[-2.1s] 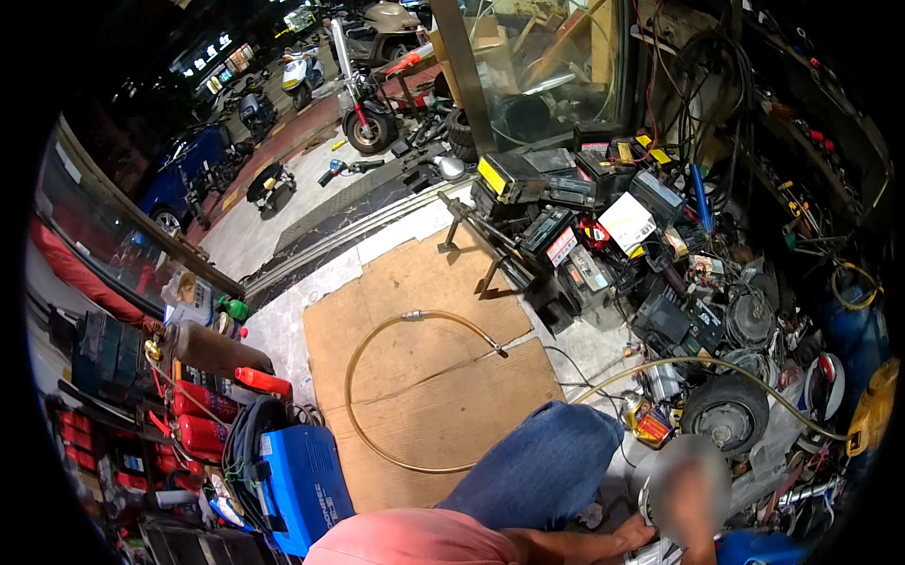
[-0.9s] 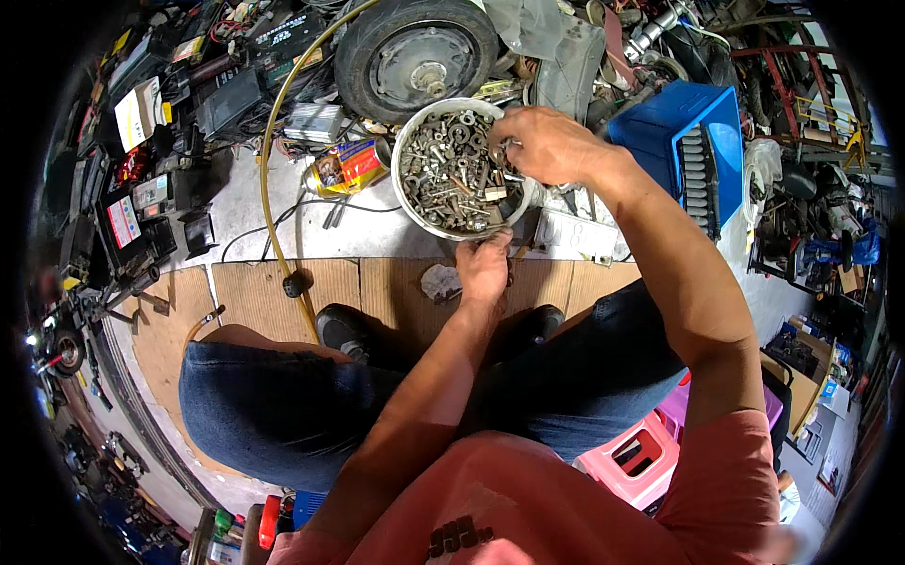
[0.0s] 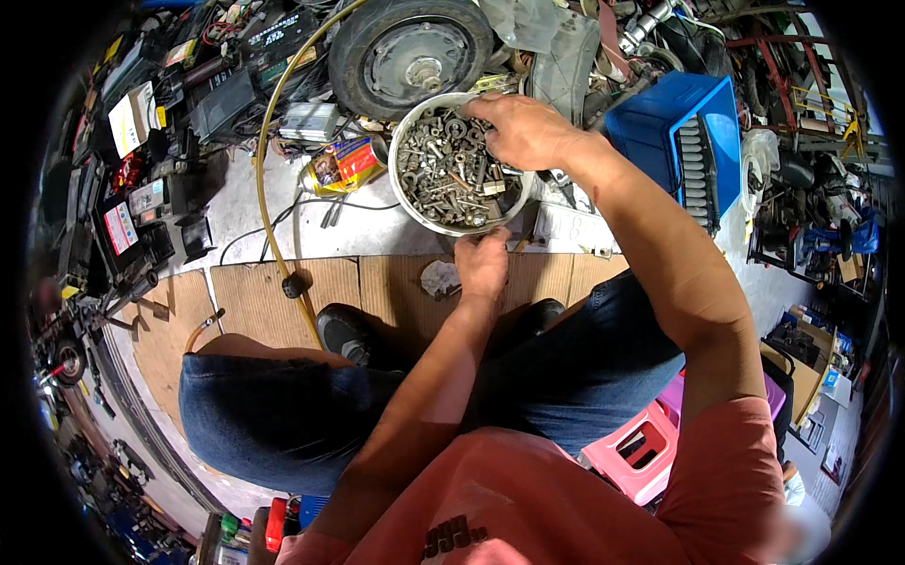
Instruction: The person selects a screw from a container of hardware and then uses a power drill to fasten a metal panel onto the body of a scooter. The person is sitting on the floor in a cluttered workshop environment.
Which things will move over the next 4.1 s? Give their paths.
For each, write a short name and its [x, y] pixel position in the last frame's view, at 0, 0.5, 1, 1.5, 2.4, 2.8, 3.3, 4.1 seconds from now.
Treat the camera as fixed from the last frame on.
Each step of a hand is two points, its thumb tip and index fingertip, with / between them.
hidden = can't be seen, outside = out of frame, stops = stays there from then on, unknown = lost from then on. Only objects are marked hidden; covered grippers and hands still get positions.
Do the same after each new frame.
left hand: [500, 226]/[495, 233] [503, 222]/[487, 227] [512, 222]/[493, 208] [511, 219]/[496, 211] [504, 218]/[495, 221] [505, 220]/[498, 223] [504, 219]/[492, 224] [501, 220]/[498, 228]
right hand: [494, 134]/[469, 111] [492, 211]/[463, 176] [497, 242]/[482, 223] [503, 240]/[478, 220] [490, 135]/[461, 128] [473, 148]/[443, 145] [470, 160]/[459, 153] [453, 164]/[451, 157]

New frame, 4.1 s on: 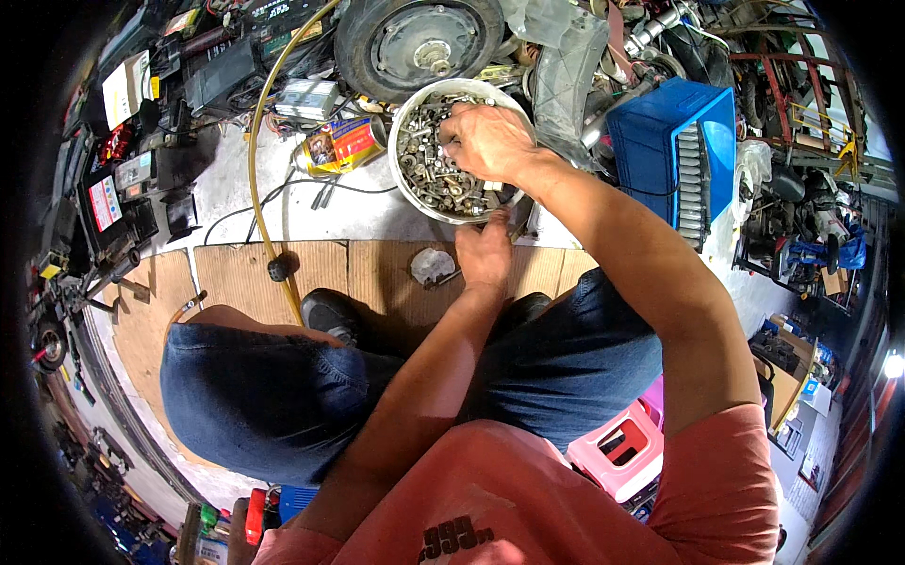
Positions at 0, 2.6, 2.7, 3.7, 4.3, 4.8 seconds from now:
left hand: [497, 210]/[493, 217] outside outside unknown

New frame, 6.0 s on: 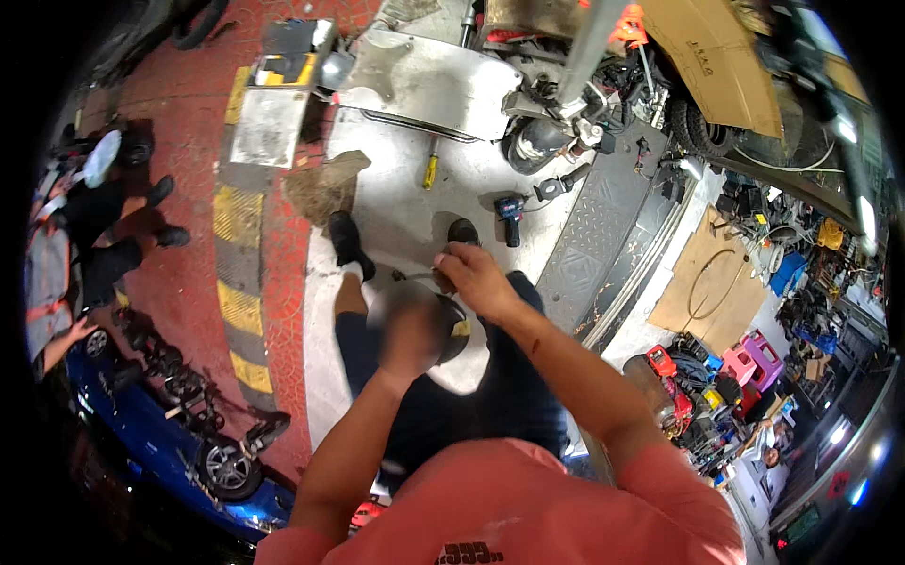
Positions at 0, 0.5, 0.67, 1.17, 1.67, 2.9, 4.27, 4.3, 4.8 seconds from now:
black round low stool: [447, 329] [390, 319] hidden hidden hidden hidden hidden hidden hidden
left hand: [431, 302]/[429, 325] [433, 250]/[436, 256] [429, 231]/[434, 233] [421, 225]/[429, 224] [418, 279]/[429, 270] [406, 281]/[409, 279] [419, 236]/[427, 213] [396, 235]/[403, 213] [306, 219]/[303, 219]
right hand: [439, 259]/[443, 274] [378, 236]/[379, 234] [362, 246]/[365, 237] [360, 280]/[363, 268] [362, 323]/[365, 314] [453, 289]/[451, 288] [442, 228]/[440, 224] [439, 230]/[436, 227] [541, 278]/[539, 271]

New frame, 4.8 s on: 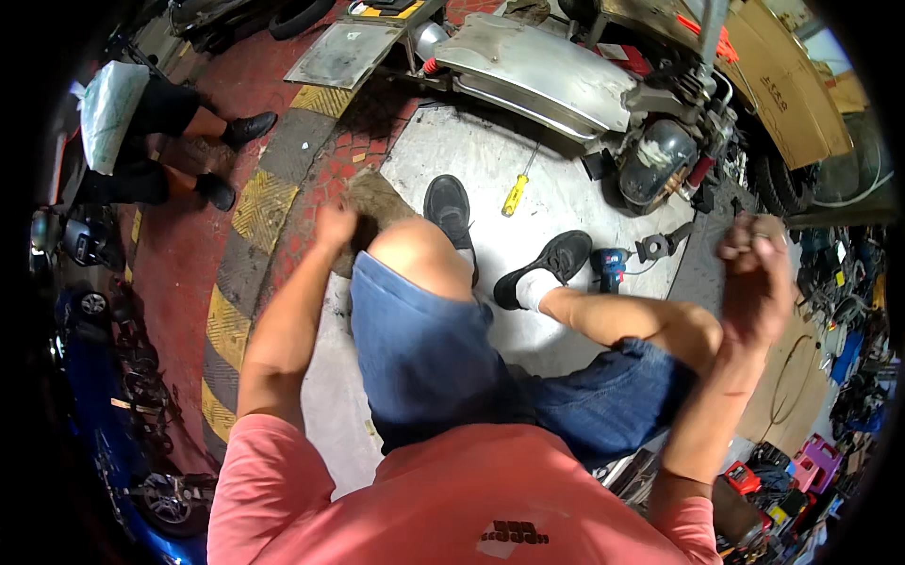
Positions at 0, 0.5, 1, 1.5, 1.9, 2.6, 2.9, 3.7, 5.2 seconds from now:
dirty brown rag: [373, 202] [376, 222] [374, 205] [532, 71] [748, 189] [606, 470] [606, 470] hidden hidden
left hand: [345, 208]/[340, 212] [396, 256]/[384, 259] [365, 209]/[364, 222] [528, 76]/[505, 76] [751, 145]/[725, 131] [667, 43]/[676, 44] outside [528, 19]/[529, 9] outside
right hand: [757, 238]/[747, 234] [721, 128]/[716, 132] [660, 97]/[658, 98] [539, 95]/[572, 92] [773, 262]/[777, 277] [708, 435]/[714, 429] [650, 107]/[647, 119] [646, 19]/[658, 24] outside

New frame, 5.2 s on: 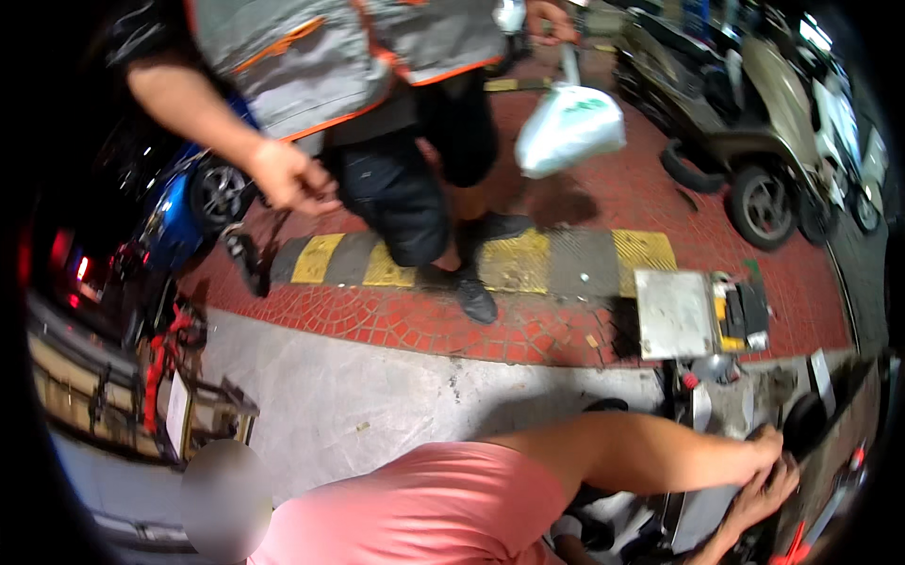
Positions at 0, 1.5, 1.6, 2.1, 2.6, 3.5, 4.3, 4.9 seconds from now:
left hand: [775, 433]/[777, 449] [778, 487]/[775, 490] [779, 485]/[776, 488] [774, 470]/[771, 476] [780, 478]/[773, 486] [817, 448]/[812, 456] [751, 463]/[752, 459] [749, 478]/[747, 478]
right hand: [766, 462]/[781, 455] [780, 496]/[785, 496] [779, 497]/[784, 496] [772, 497]/[773, 494] [793, 484]/[792, 489] [789, 492]/[790, 485] outside outside

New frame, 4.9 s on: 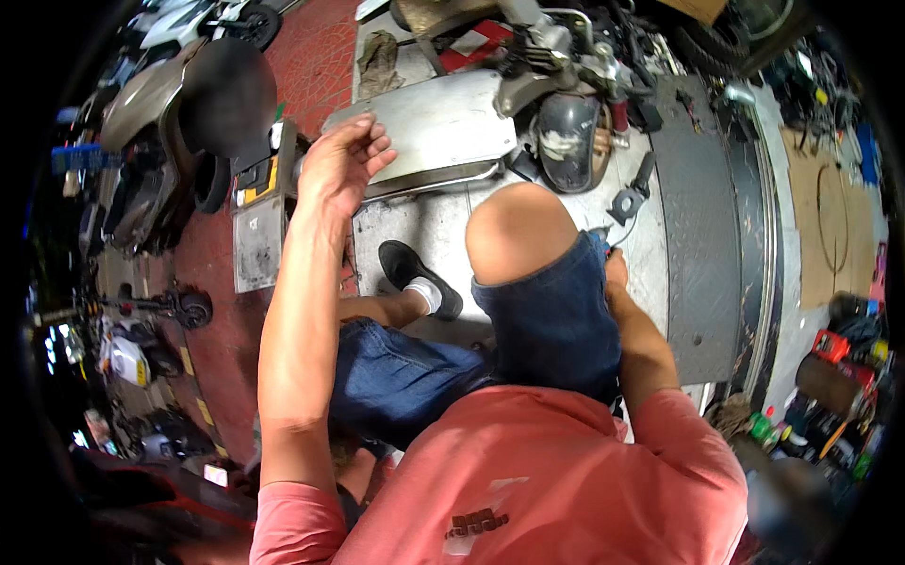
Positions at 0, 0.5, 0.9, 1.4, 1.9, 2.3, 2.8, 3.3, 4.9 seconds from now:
blue cordless power drill: [602, 247] [766, 202] [538, 5] [475, 132] [470, 126] [487, 141] [485, 133] [486, 137] [446, 133]
left hand: [362, 121]/[371, 119] [392, 44]/[399, 50] [320, 106]/[338, 98] [252, 137]/[265, 128] [250, 122]/[263, 115] [287, 120]/[295, 119] [316, 144]/[325, 144] [335, 141]/[335, 136] [446, 211]/[442, 209]
right hand: [595, 263]/[613, 253] [738, 203]/[742, 192] [525, 56]/[524, 21] [495, 157]/[517, 145] [498, 143]/[512, 124] [521, 147]/[515, 125] [513, 154]/[510, 133] [512, 147]/[514, 116] [485, 139]/[488, 128]

